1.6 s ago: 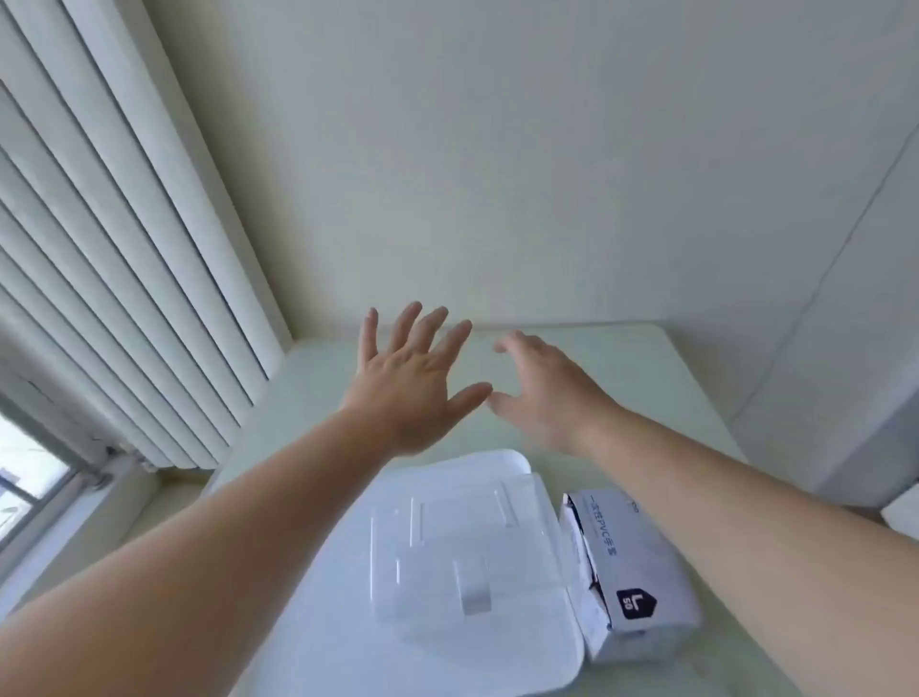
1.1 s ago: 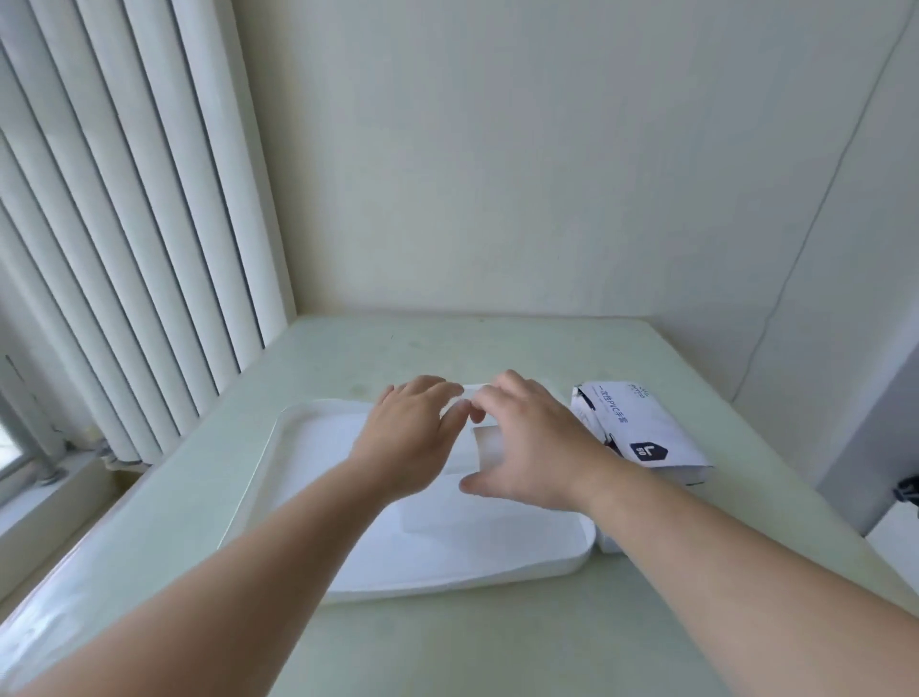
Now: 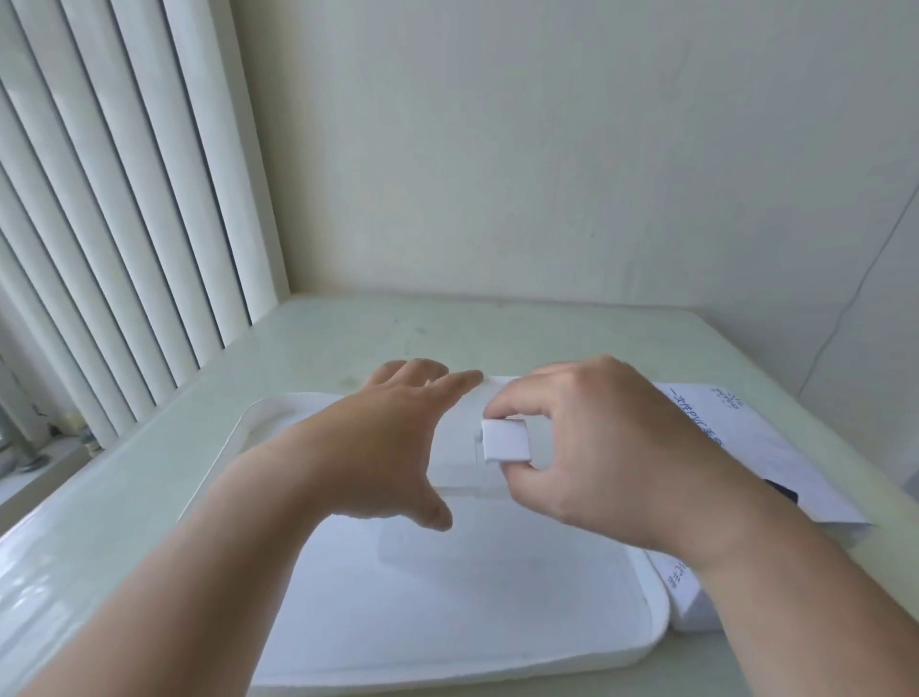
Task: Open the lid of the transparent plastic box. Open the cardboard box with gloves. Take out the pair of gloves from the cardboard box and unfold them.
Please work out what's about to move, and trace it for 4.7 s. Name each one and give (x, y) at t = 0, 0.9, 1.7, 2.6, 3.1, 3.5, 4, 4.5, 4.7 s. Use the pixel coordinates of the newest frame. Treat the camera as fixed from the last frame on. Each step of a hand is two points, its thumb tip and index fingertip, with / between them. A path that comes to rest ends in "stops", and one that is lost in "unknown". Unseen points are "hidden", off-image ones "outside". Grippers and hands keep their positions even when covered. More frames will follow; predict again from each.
transparent plastic box lid: (467, 431) (497, 388) (467, 356) (569, 418) stops
cardboard glove box: (740, 474) (740, 474) (740, 474) (740, 474) (759, 514) (750, 518) (745, 518) (765, 522) (784, 528)
translucent white disposable glove: hidden hidden hidden hidden hidden (757, 470) (757, 470) (749, 435) (755, 394)
left hand: (459, 514)/(491, 355) (442, 461)/(446, 368) (412, 356)/(357, 306) (566, 536)/(533, 387) (671, 424)/(673, 418) (719, 432)/(711, 432) (720, 477)/(725, 379) (718, 458)/(700, 406) (761, 453)/(732, 401)
right hand: (508, 454)/(493, 435) (589, 416)/(587, 360) (627, 423)/(642, 367) (846, 334)/(844, 327) (769, 325)/(767, 392) (765, 434)/(770, 472) (731, 396)/(683, 359) (752, 383)/(789, 420) (773, 297)/(767, 343)

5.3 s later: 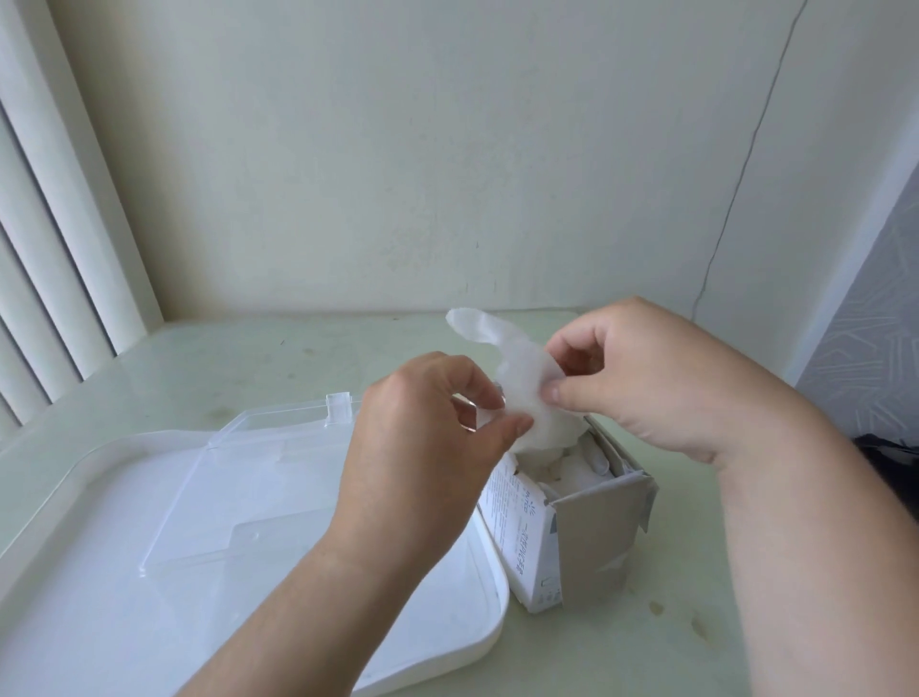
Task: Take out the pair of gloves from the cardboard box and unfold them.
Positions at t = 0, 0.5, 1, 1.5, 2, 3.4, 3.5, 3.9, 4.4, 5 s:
translucent white disposable glove: (526, 385) (541, 408) (454, 408) (391, 406) (421, 378) (408, 422) (416, 409) (434, 412) (430, 462) (401, 431)
translucent white disposable glove: hidden hidden hidden hidden hidden hidden hidden hidden (566, 444) (565, 415)
left hand: (532, 412)/(502, 413) (490, 375)/(496, 384) (357, 253)/(352, 292) (341, 281)/(328, 323) (356, 279)/(322, 297) (368, 285)/(409, 345) (364, 275)/(409, 329) (389, 284)/(426, 337) (408, 362)/(453, 387) (346, 304)/(421, 313)
right hand: (531, 394)/(540, 399) (557, 340)/(532, 323) (557, 448)/(566, 459) (423, 395)/(435, 391) (468, 364)/(461, 371) (478, 308)/(452, 342) (504, 256)/(458, 317) (496, 284)/(464, 326) (513, 304)/(486, 320) (575, 376)/(602, 396)

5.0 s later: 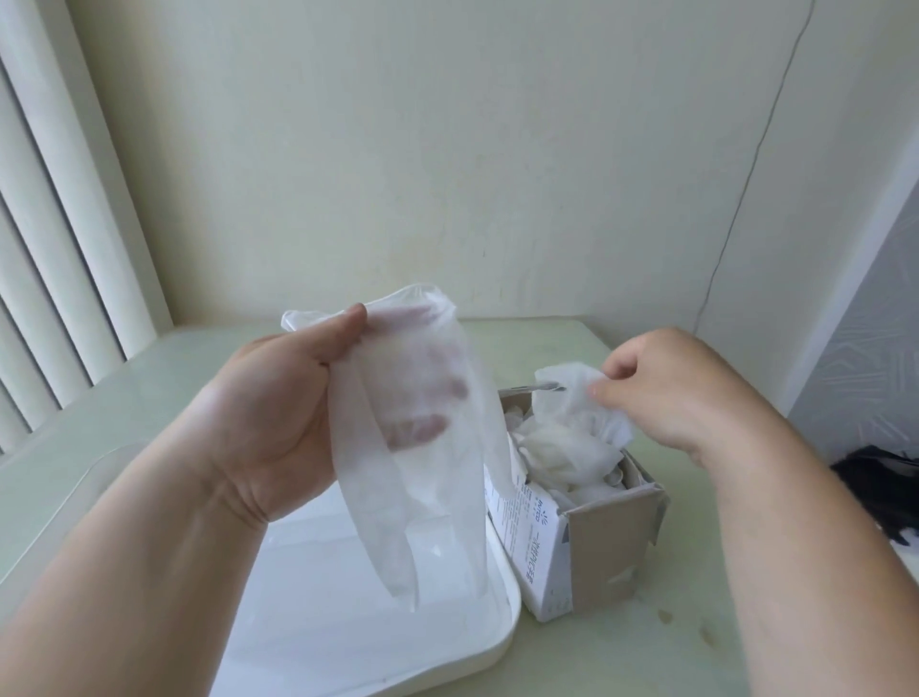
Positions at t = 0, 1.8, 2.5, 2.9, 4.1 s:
translucent white disposable glove: (419, 438) (439, 502) (374, 448) (380, 458) (395, 429)
translucent white disposable glove: (574, 424) (427, 372) (543, 469) (483, 453) (486, 416)
left hand: (367, 314)/(439, 323) (417, 366)/(443, 337) (348, 326)/(396, 340) (454, 364)/(495, 373) (361, 301)/(416, 319)
right hand: (585, 386)/(612, 406) (444, 398)/(410, 337) (547, 290)/(488, 319) (510, 324)/(478, 348) (491, 282)/(464, 340)

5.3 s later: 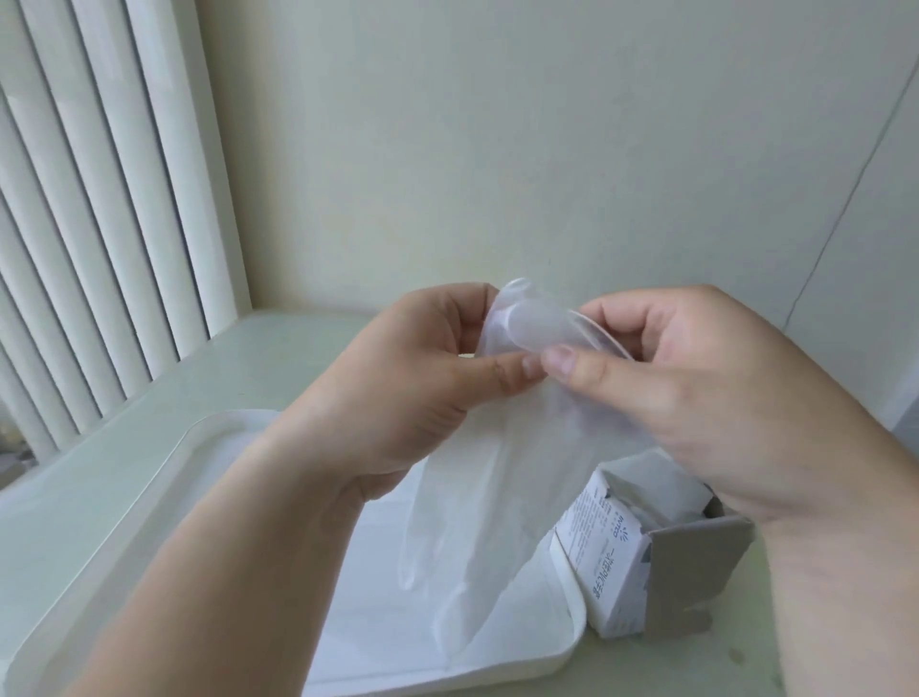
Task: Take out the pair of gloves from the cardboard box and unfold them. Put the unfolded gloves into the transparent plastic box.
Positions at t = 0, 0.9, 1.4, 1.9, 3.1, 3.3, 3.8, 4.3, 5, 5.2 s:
translucent white disposable glove: (488, 460) (406, 465) (419, 546) (427, 560) (390, 559) stops
translucent white disposable glove: (520, 446) (422, 465) (431, 546) (439, 558) (399, 558) stops
translucent white disposable glove: hidden hidden hidden (636, 465) (610, 366) (568, 347) (491, 395) (531, 386) (531, 407) (523, 399)
left hand: (544, 368)/(547, 344) (370, 431)/(371, 447) (374, 499)/(383, 516) (384, 505)/(396, 510) (610, 448)/(568, 356) (569, 380)/(562, 378) (495, 326)/(515, 356) (567, 341)/(551, 318) (519, 319)/(517, 364) (475, 306)/(504, 314)
right hand: (542, 352)/(534, 371) (509, 431)/(510, 422) (491, 420)/(477, 440) (493, 505)/(491, 523) (620, 290)/(597, 328) (626, 267)/(600, 271) (536, 396)/(501, 350) (534, 301)/(554, 344) (588, 288)/(539, 311) (589, 290)/(547, 297)

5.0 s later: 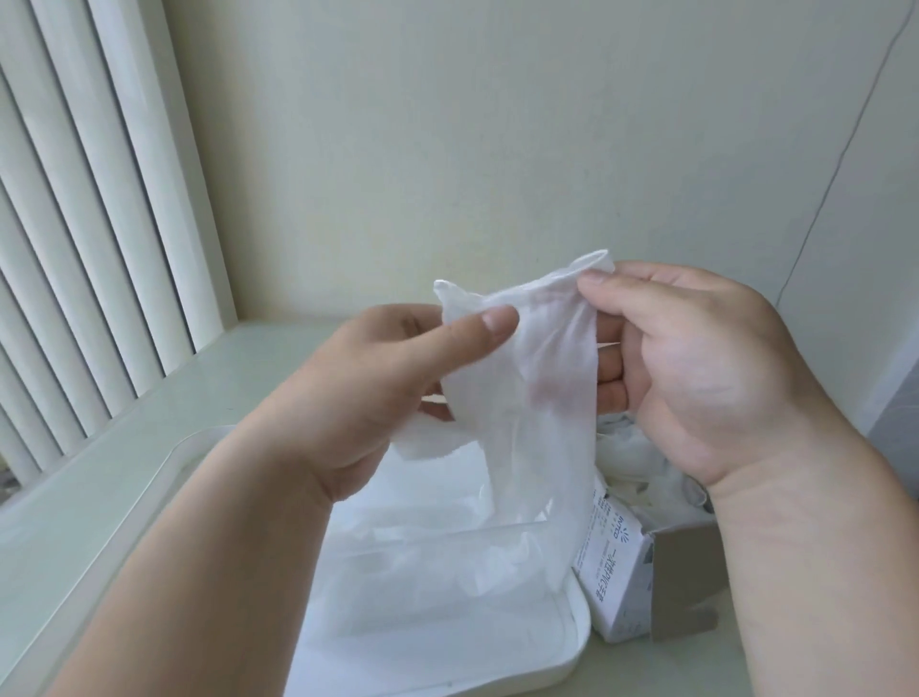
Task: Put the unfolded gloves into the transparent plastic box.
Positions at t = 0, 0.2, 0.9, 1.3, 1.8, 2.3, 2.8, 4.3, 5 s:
translucent white disposable glove: (524, 410) (515, 403) (516, 485) (465, 449) (473, 453) (474, 442) (473, 474) (425, 437) (457, 460)
translucent white disposable glove: hidden hidden hidden (629, 448) (622, 409) (593, 404) (546, 425) (644, 370) (493, 438)
left hand: (507, 320)/(508, 366) (461, 308)/(492, 316) (505, 332)/(543, 373) (433, 322)/(473, 337) (437, 327)/(487, 347) (461, 318)/(503, 340) (548, 349)/(577, 370) (377, 276)/(429, 306) (462, 313)/(498, 344)
right hand: (576, 285)/(527, 311) (577, 286)/(535, 296) (532, 318)/(511, 349) (643, 392)/(644, 390) (637, 351)/(634, 373) (617, 312)/(623, 315) (563, 388)/(511, 297) (698, 247)/(677, 244) (498, 320)/(482, 342)

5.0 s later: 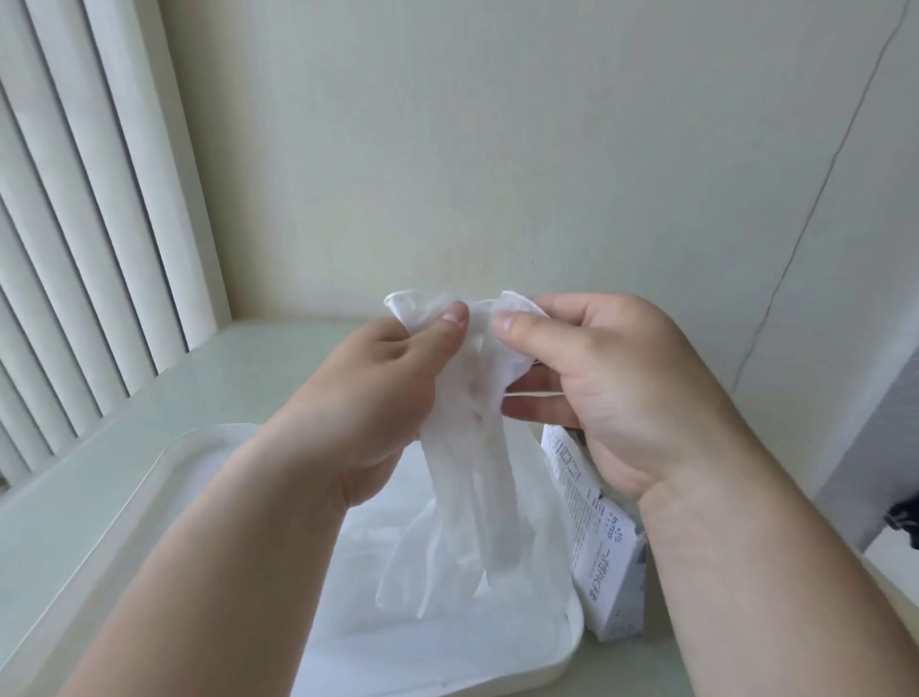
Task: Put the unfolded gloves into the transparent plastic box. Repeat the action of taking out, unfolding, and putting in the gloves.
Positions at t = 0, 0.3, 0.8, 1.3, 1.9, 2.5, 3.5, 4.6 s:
translucent white disposable glove: (452, 460) (454, 472) (455, 453) (486, 448) (545, 440) (501, 375) (420, 554) (424, 571)
translucent white disposable glove: (488, 438) (497, 465) (498, 446) (521, 456) (581, 440) (518, 379) (437, 551) (441, 568)
left hand: (458, 313)/(493, 345) (486, 289)/(507, 360) (464, 308)/(505, 345) (486, 300)/(473, 304) (498, 394)/(504, 393) (444, 399)/(463, 406) (399, 502)/(377, 498) (425, 481)/(406, 505)
right hand: (494, 320)/(478, 342) (518, 259)/(479, 285) (520, 335)/(516, 275) (498, 328)/(571, 362) (562, 289)/(584, 342) (590, 242)/(571, 276) (517, 441)/(478, 457) (597, 425)/(605, 438)

